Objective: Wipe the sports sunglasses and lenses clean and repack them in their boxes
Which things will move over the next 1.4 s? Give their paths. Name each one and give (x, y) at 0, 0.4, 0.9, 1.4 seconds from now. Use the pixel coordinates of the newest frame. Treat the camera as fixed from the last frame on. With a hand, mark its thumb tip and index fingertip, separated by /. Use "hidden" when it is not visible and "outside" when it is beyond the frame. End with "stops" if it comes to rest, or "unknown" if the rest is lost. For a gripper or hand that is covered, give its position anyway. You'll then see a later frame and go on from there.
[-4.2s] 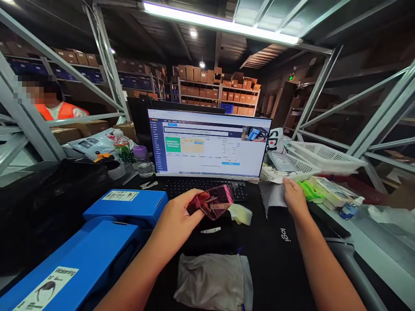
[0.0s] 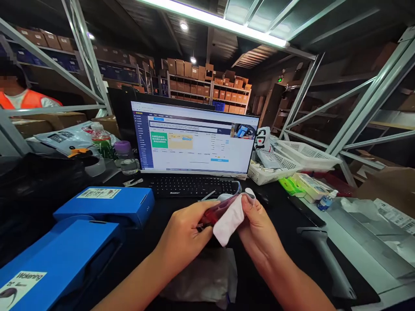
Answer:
red-lens sports sunglasses: (220, 210) (222, 212) (219, 209) (203, 206)
white and grey cleaning cloth: (230, 218) (231, 220) (227, 222) (266, 215)
left hand: (212, 222)/(222, 205) (211, 222)/(220, 205) (213, 221)/(222, 208) (188, 209)/(196, 192)
right hand: (239, 200)/(237, 204) (232, 206)/(240, 209) (232, 207)/(236, 211) (264, 212)/(286, 222)

